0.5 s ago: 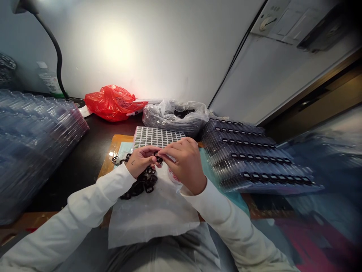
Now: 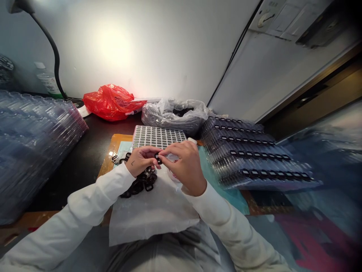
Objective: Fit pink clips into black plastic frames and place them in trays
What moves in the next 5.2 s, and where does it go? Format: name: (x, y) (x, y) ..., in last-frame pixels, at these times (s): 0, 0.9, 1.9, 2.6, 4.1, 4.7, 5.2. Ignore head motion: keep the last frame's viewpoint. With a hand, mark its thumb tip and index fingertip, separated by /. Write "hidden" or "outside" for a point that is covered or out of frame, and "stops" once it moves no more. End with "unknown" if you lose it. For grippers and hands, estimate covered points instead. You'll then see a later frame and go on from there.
black plastic frame: (158, 159) (153, 149) (159, 156) (160, 156) (160, 160) stops
left hand: (160, 161)/(163, 152) (149, 148)/(157, 144) (158, 160)/(165, 152) (158, 159)/(164, 151) (160, 163)/(164, 154) (164, 168)/(164, 156) (165, 168)/(166, 156)
right hand: (160, 154)/(160, 157) (178, 166)/(177, 169) (164, 154)/(164, 154) (169, 155)/(163, 153) (165, 157)/(162, 159) (163, 157)/(164, 160) (167, 155)/(165, 160)

